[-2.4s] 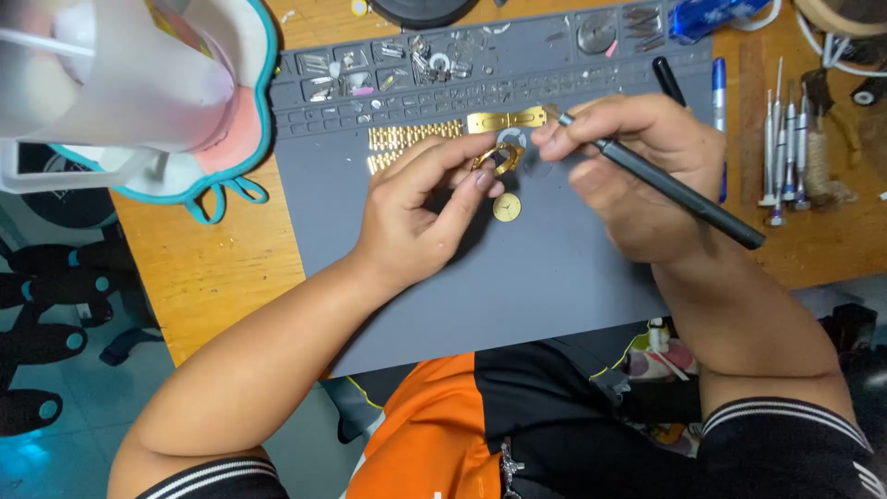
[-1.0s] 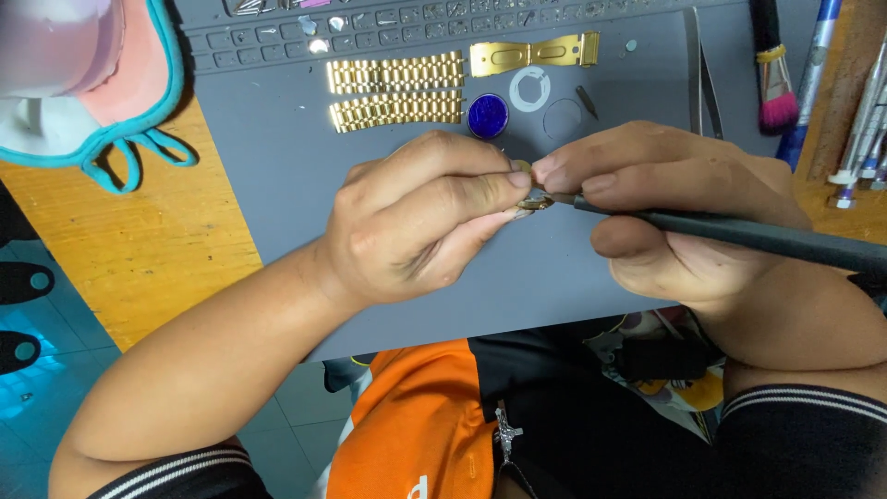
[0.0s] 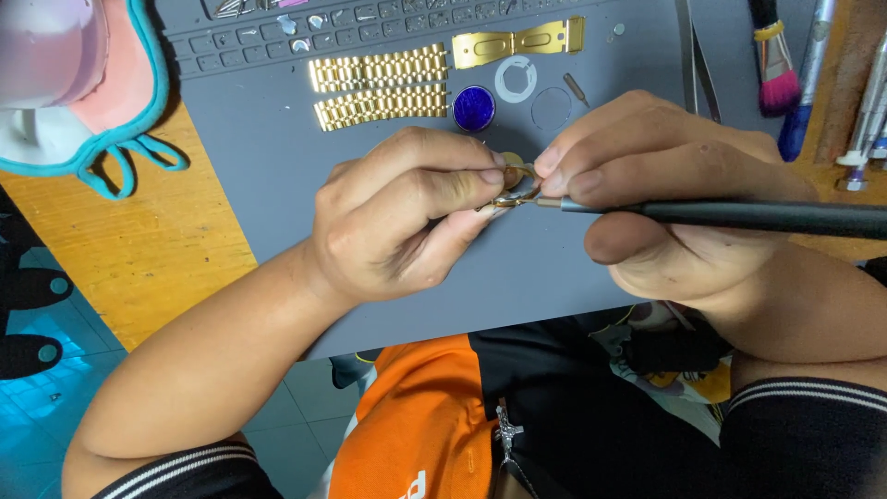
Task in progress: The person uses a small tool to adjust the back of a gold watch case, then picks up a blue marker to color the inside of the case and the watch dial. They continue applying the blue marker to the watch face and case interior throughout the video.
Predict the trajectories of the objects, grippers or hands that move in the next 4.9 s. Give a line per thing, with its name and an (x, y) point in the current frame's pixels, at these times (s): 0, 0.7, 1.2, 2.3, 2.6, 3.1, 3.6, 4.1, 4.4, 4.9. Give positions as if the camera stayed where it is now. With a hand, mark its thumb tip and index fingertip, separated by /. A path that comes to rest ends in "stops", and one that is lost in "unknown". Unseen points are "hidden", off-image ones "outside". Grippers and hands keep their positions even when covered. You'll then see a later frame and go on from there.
gold watch case: (514, 189) (507, 186) (514, 192) (485, 155) (491, 144) (472, 180) (428, 260) (414, 274) (427, 278) (442, 278)
dark gray precision screwdriver: (721, 215) (705, 207) (702, 210) (588, 205) (590, 195) (573, 236) (523, 290) (506, 303) (518, 308) (537, 315)
left hand: (488, 202)/(495, 181) (486, 200)/(490, 183) (490, 206)/(491, 185) outside outside outside (405, 273)/(395, 269) (387, 310)/(392, 307) (402, 305)/(395, 301) (405, 293)/(398, 292)
right hand: (593, 250)/(579, 189) (590, 226)/(579, 183) (568, 207)/(565, 174) (509, 141)/(527, 145) (514, 130)/(535, 129) (492, 163)/(506, 176) (447, 259)/(471, 259) (459, 297)/(452, 274) (470, 300)/(467, 288) (478, 302)/(487, 296)

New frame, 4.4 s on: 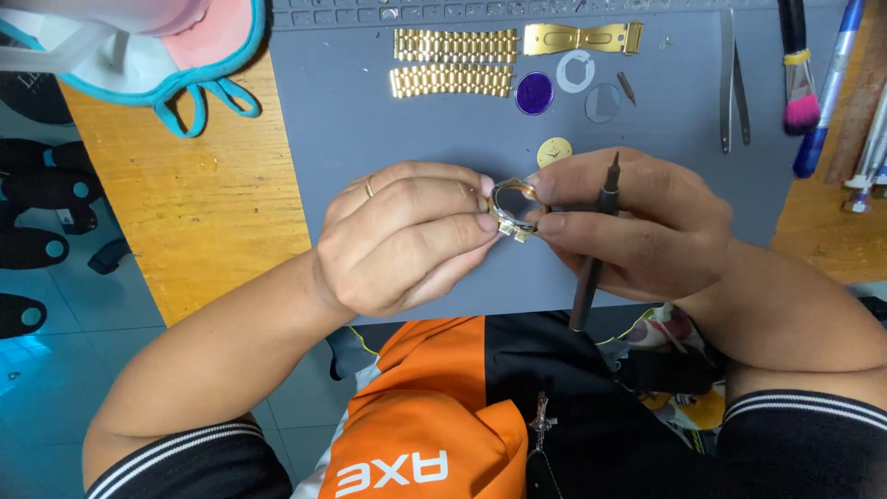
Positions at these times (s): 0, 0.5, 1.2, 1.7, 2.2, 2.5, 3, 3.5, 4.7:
gold watch case: (517, 207) (530, 209) (519, 196) (544, 203) (530, 207) (528, 206) (490, 153) stops
dark gray precision screwdriver: (596, 243) (616, 246) (634, 240) (620, 235) (634, 237) (626, 233) (610, 181) (597, 169) (578, 191)
left hand: (495, 226)/(492, 219) (496, 218)/(490, 216) (491, 193)/(493, 170) (526, 213)/(525, 186) (504, 206)/(510, 185) (521, 212)/(513, 191) (477, 138)/(474, 145) (473, 137)/(468, 146) (468, 128)/(461, 152)
right hand: (549, 236)/(549, 222) (554, 239)/(570, 228) (559, 229)/(577, 219) (568, 222)/(560, 221) (553, 222)/(567, 232) (558, 230)/(567, 233) (544, 183)/(535, 139) (517, 179)/(515, 162) (503, 179)/(504, 173)

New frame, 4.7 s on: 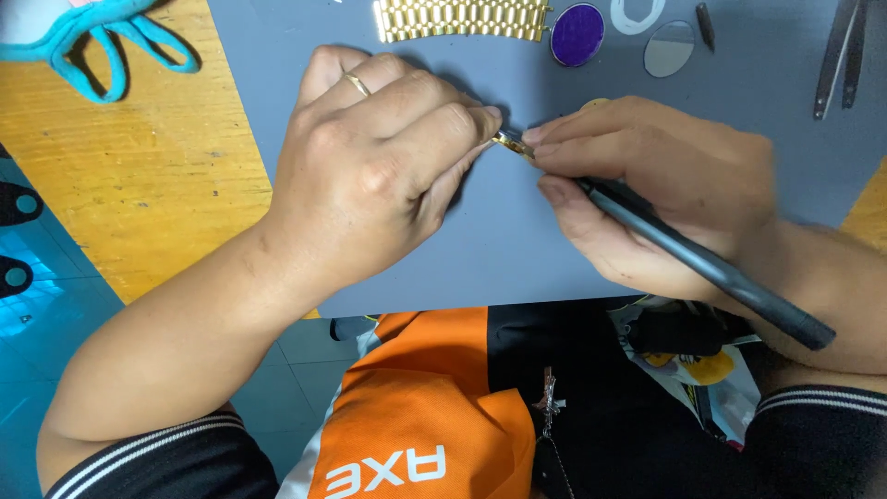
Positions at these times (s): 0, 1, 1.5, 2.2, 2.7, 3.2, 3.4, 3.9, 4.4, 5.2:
gold watch case: (513, 143) (477, 150) (477, 155) (520, 199) stops
dark gray precision screwdriver: (682, 249) (782, 195) (758, 137) (877, 30) stops
gold watch dial with movement: (595, 104) (595, 104) (595, 104) (595, 104) (586, 124) (724, 148) (675, 168) (655, 166) (643, 179) (637, 166)
left hand: (491, 103)/(479, 136) (455, 165)/(479, 109) (469, 193)/(462, 127) (520, 486)/(607, 451) (577, 433)/(593, 409) (661, 239)/(734, 152) (643, 261)/(706, 207) (653, 239)/(659, 177) (683, 249)/(690, 206) (668, 229)/(669, 188)
right hand: (537, 175)/(539, 167) (660, 119)/(643, 81) (711, 39)/(709, 78) (607, 204)/(597, 124) (608, 175)/(598, 148) unknown

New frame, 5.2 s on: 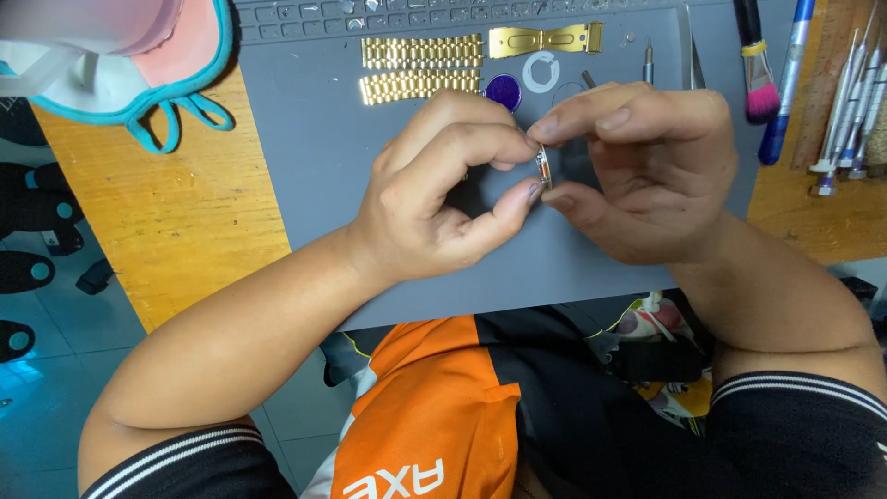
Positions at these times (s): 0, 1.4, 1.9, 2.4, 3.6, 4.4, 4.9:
gold watch dial with movement: (543, 166) (531, 166) (532, 163) (536, 175) (562, 179) (550, 168) (533, 172)
left hand: (535, 176)/(529, 149) (522, 177)/(520, 151) (519, 171)/(519, 153) (537, 182)/(530, 163) (538, 177)/(561, 152) (551, 201)/(554, 150) (553, 204)/(548, 154)
right hand: (555, 201)/(621, 127) (538, 197)/(580, 139) (540, 204)/(587, 132) unknown

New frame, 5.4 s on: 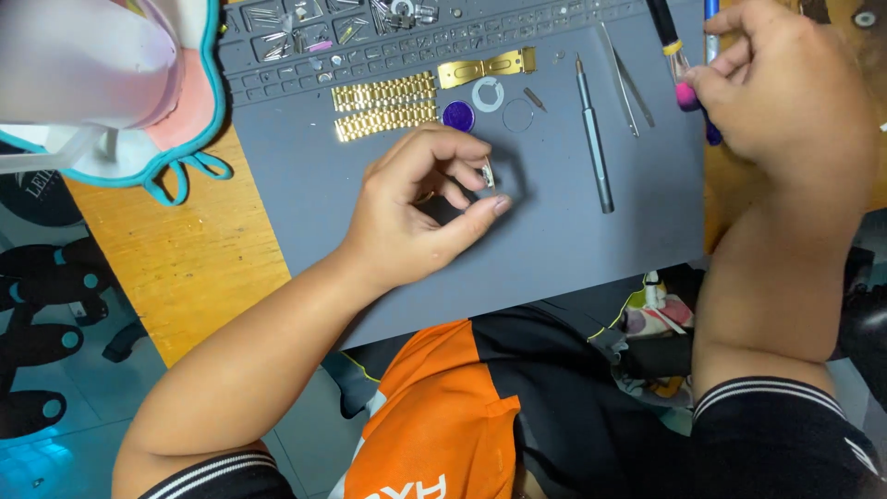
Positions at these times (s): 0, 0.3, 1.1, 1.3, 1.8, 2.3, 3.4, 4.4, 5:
blue and silver marker: (712, 55) (731, 55) (647, 51) (615, 44) (708, 20) (593, 94) (592, 127) (594, 136) (589, 133)
blue marker cap: (712, 10) outside outside outside (581, 54) stops
left hand: (503, 203)/(485, 157) (504, 220)/(488, 178) (507, 218)/(489, 176) (493, 189)/(468, 144) (498, 189)/(476, 138) (495, 192)/(478, 138) (497, 180)/(483, 143) stops
right hand: (699, 71)/(717, 37) (733, 73)/(746, 35) (638, 46)/(624, 29) (602, 46)/(593, 29) (741, 8)/(703, 2) (565, 145)/(563, 108) (562, 171)/(552, 141) (568, 180)/(558, 154) (575, 181)/(562, 149)

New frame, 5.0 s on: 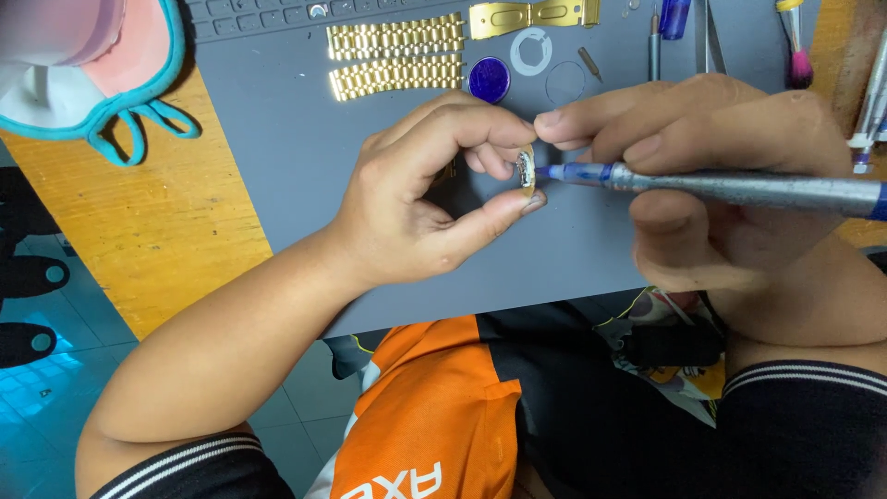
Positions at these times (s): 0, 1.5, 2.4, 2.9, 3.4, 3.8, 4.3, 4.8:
gold watch dial with movement: (527, 169) (524, 162) (521, 154) (518, 151) (519, 169) (522, 174) (522, 173) (532, 172)
blue and silver marker: (721, 187) (710, 208) (707, 191) (729, 154) (606, 153) (609, 149) (601, 154) (608, 157)
left hand: (539, 197)/(525, 143) (535, 195)/(519, 136) (535, 193)/(516, 126) (533, 193)/(511, 128) (535, 215)/(513, 150) (536, 219)/(517, 154) (535, 219)/(518, 150) (514, 182)/(510, 149)
right hand: (650, 215)/(637, 164) (637, 221)/(624, 176) (637, 213)/(625, 166) (691, 176)/(664, 134) (528, 205)/(563, 168) (524, 211)/(574, 156) stops

